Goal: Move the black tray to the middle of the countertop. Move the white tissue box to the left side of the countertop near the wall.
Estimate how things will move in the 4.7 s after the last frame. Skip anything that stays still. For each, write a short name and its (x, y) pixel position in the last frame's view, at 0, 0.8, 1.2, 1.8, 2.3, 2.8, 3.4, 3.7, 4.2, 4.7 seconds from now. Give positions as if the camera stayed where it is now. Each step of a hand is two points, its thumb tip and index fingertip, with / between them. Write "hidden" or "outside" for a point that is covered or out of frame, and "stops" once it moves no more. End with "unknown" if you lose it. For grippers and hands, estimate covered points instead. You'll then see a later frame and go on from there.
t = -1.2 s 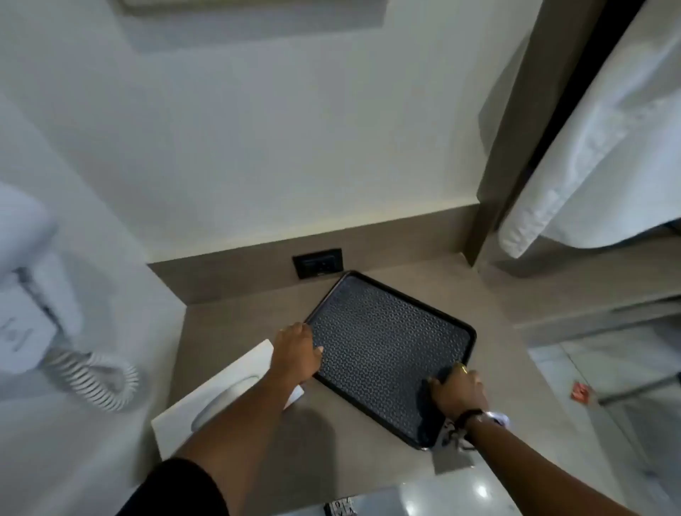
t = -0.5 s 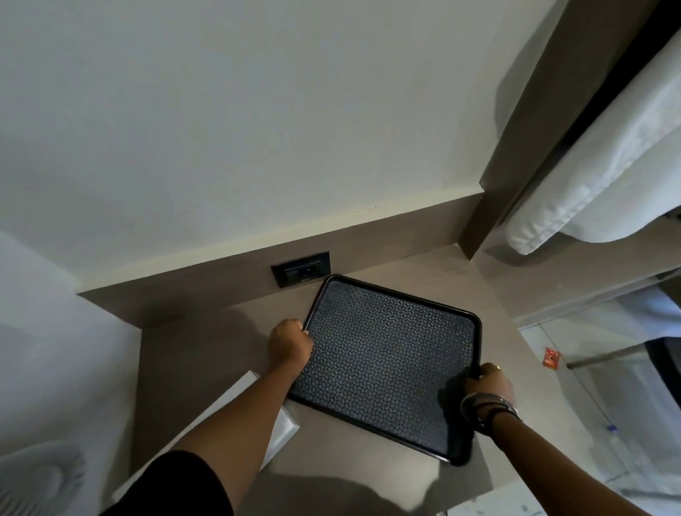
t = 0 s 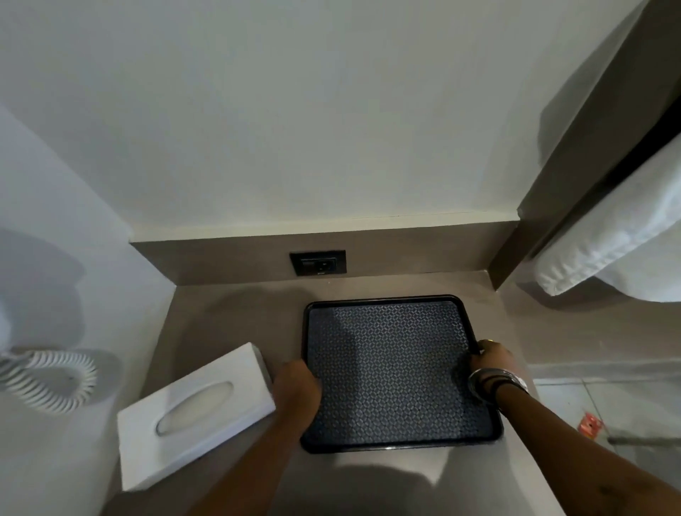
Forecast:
black textured tray: (394, 372) (390, 369) (394, 368) (390, 341) (390, 331) stops
white tissue box: (195, 413) (195, 413) (195, 413) (195, 413) (195, 413) (195, 413) (198, 410) (177, 373) (177, 356) (169, 352)
left hand: (310, 374)/(306, 378) (333, 400)/(315, 377) (384, 489)/(359, 437) (381, 446)/(353, 401) (376, 429)/(351, 381) (262, 442)/(224, 367) (215, 446)/(197, 365) (216, 380)/(156, 343) (216, 350)/(158, 337) (226, 388)/(199, 346)
right hand: (472, 357)/(468, 355) (452, 398)/(473, 377) (411, 474)/(425, 423) (405, 437)/(418, 393) (402, 426)/(410, 379) (340, 491)/(334, 439) (329, 491)/(333, 431) (329, 490)/(332, 432) (332, 487)/(331, 431) (333, 486)/(332, 432)

